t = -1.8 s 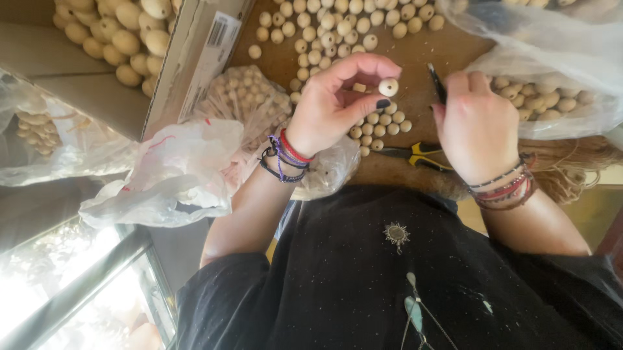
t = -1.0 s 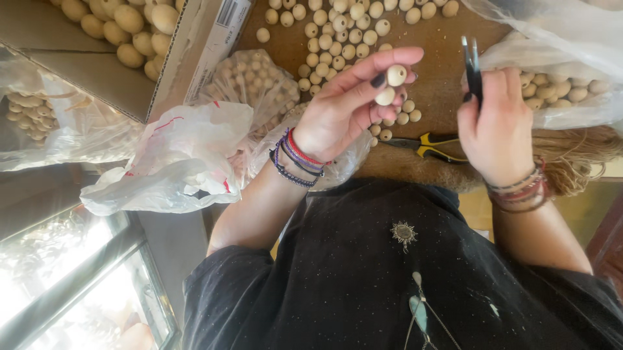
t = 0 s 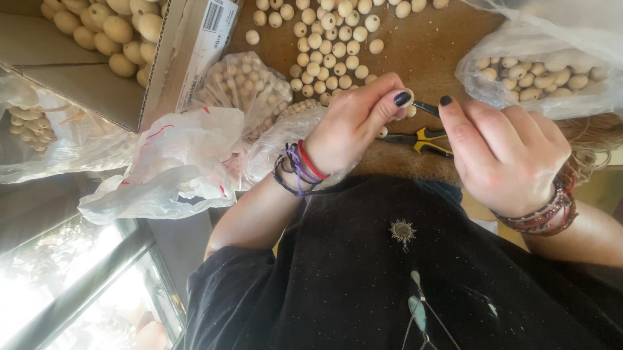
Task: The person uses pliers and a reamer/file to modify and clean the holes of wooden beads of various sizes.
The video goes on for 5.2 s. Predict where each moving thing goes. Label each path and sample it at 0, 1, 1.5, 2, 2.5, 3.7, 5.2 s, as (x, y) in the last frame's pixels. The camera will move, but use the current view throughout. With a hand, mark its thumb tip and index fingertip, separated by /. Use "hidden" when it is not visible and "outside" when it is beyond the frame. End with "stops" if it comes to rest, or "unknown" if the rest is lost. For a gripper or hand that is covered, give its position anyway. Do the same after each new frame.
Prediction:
black tweezers: (427, 108) (425, 118) (439, 78) (415, 82) (444, 69) (436, 73) (439, 102)
round wooden bead: (406, 98) (405, 107) (363, 67) (389, 77) (383, 81) (342, 83) (379, 94)
round wooden bead: hidden (384, 111) (395, 101) (404, 91) (412, 83) (345, 62) (416, 95)
left hand: (402, 98)/(403, 112) (420, 122)/(424, 113) (356, 43)/(376, 33) (384, 52)/(396, 60) (375, 64)/(404, 52) (339, 65)/(347, 49) (411, 109)/(418, 86)
right hand: (455, 106)/(446, 106) (432, 128)/(422, 140) (450, 99)/(453, 83) (395, 96)/(404, 62) (415, 94)/(409, 80) (449, 78)/(444, 69) (453, 108)/(441, 96)

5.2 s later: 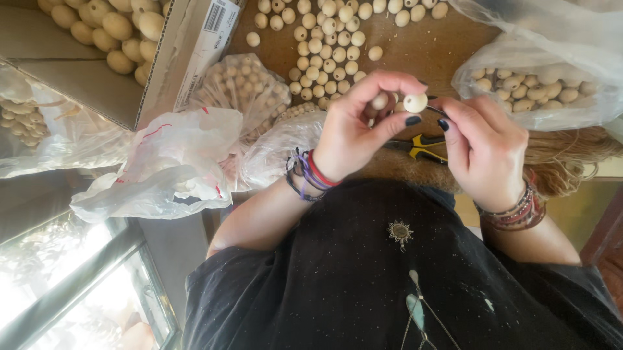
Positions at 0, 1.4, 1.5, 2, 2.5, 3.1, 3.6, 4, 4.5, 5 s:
black tweezers: (438, 110) (507, 114) (562, 111) (491, 90) (452, 78) (458, 80) (467, 82) stops
round wooden bead: (380, 100) (448, 82) (479, 38) hidden hidden hidden hidden hidden hidden hidden
round wooden bead: (416, 102) (463, 74) (495, 43) hidden hidden hidden hidden hidden hidden hidden
round wooden bead: hidden hidden hidden hidden hidden (442, 82) (462, 97) (466, 97) (458, 89) outside
round wooden bead: hidden hidden hidden hidden hidden (429, 101) (429, 104) (420, 87) (435, 93) (581, 4)
left hand: (411, 116)/(419, 94) (444, 42)/(487, 55) outside/(513, 16) outside (413, 11)/outside (434, 91)/(453, 70) (426, 111)/(433, 91) (421, 106)/(414, 51) (432, 106)/(430, 62) (327, 43)/(346, 7)
right hand: (452, 116)/(439, 104) (462, 106)/(471, 77) (523, 99)/(512, 75) (465, 118)/(458, 91) (450, 100)/(448, 75) (472, 100)/(471, 66) (462, 101)/(471, 92) (469, 113)/(475, 87) (472, 93)/(457, 78) outside

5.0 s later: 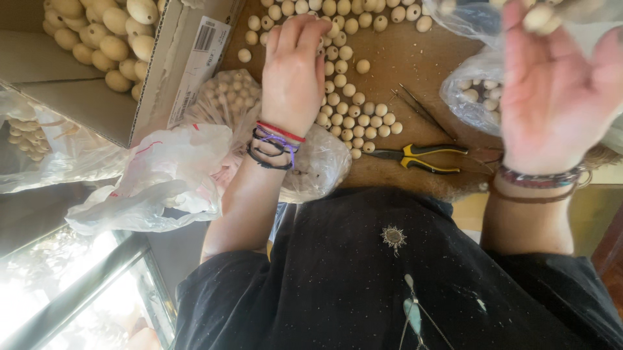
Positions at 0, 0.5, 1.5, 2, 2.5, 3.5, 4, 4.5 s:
round wooden bead: hidden hidden (429, 112) (435, 108) (404, 104) (417, 122) (424, 131) (386, 114)
round wooden bead: hidden hidden hidden hidden hidden (394, 82) (417, 105) (392, 99)
round wooden bead: hidden hidden hidden hidden hidden (372, 74) (381, 98) (380, 100)
left hand: (311, 60)/(327, 27) (336, 67)/(347, 46) (375, 123)/(392, 80) (374, 109)/(392, 93) (383, 114)/(391, 100) (365, 78)/(374, 63) (376, 106)/(391, 84) (367, 94)/(371, 73)
right hand: (622, 37)/(552, 9) (413, 87)/(402, 68) (432, 127)/(437, 101) (448, 115)/(426, 98) (417, 89)/(380, 93) (399, 87)/(401, 75) (432, 95)/(411, 103) (397, 81)/(377, 85)

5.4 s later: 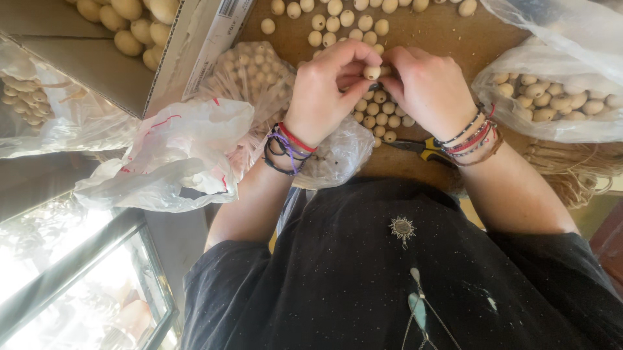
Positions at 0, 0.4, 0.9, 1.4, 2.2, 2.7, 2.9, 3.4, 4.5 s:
round wooden bead: (453, 116) (465, 122) (473, 106) (452, 96) hidden hidden hidden (501, 122) hidden
round wooden bead: hidden hidden (474, 123) (438, 92) hidden hidden hidden (485, 112) hidden
round wooden bead: (372, 72) (393, 90) (403, 87) (444, 81) hidden hidden hidden hidden hidden
round wooden bead: (386, 71) (452, 89) (446, 97) (442, 67) hidden hidden hidden hidden hidden
round wooden bead: hidden hidden hidden hidden hidden (409, 83) (421, 79) (439, 68) hidden
round wooden bead: hidden hidden hidden hidden (504, 42) (495, 59) (491, 66) (480, 86) hidden
left hand: (366, 79)/(377, 65) (385, 103)/(400, 77) (395, 93)/(412, 76) (387, 50)/(412, 27) (379, 75)/(383, 79) (401, 86)/(414, 77) (418, 95)/(428, 73) (428, 78)/(459, 57) outside
right hand: (382, 75)/(396, 68) (468, 92)/(435, 95) (439, 103)/(455, 89) (455, 65)/(445, 63) (525, 46)/(522, 38) (501, 49)/(501, 42) (495, 50)/(495, 44) (497, 87)/(486, 70) outside

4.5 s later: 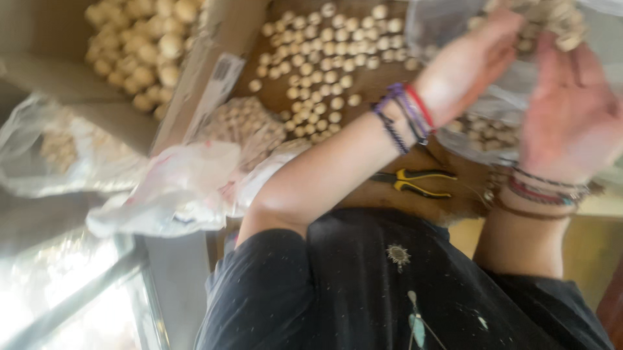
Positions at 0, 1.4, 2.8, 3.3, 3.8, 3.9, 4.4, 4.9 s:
round wooden bead: hidden hidden (359, 115) (384, 112) (411, 109) (416, 110) (373, 121) (371, 122)
streaked wooden bead: hidden hidden (352, 128) (361, 132) (372, 120) (373, 120) (360, 125) (377, 130)
right hand: outside/(591, 45) (386, 145)/(378, 118) (387, 131)/(406, 118) (367, 117)/(359, 115) (421, 109)/(407, 99) (427, 109)/(411, 102) (386, 132)/(379, 118) (377, 128)/(379, 121)

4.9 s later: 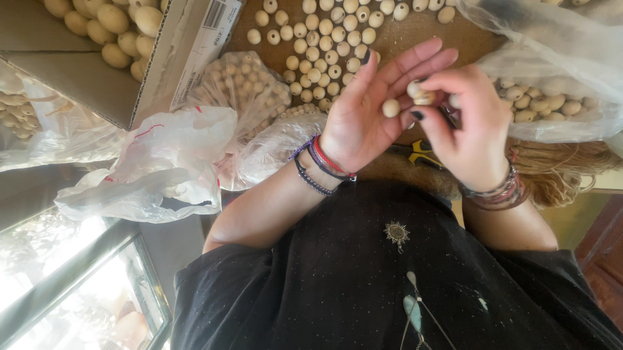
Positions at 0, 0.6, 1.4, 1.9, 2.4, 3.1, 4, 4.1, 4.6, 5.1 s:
black tweezers: (452, 107) (452, 107) (452, 107) (452, 107) (452, 107) (452, 107) (452, 107) (452, 107) (441, 110) (488, 146)
streaked wooden bead: (423, 98) (457, 101) (466, 95) (429, 101) hidden hidden hidden hidden hidden hidden
round wooden bead: (391, 108) (398, 97) (441, 93) (427, 78) hidden hidden hidden hidden hidden hidden
round wooden bead: hidden hidden hidden hidden hidden hidden (419, 56) (409, 64) (379, 88) (378, 119)
left hand: (376, 56)/(437, 46) (400, 93)/(430, 37) (382, 60)/(436, 44) (409, 80)/(440, 40) (352, 38)/(371, 1) outside (412, 64)/(430, 47) (401, 71)/(419, 53) (385, 96)/(404, 62) (377, 128)/(381, 115)
right hand: (424, 96)/(426, 87) (464, 105)/(457, 96) (436, 90)/(434, 85) (454, 78)/(435, 66) outside (524, 64)/outside (441, 146)/(448, 125) (434, 171)/(447, 138) (448, 126)/(455, 110) (492, 140)/(490, 125)

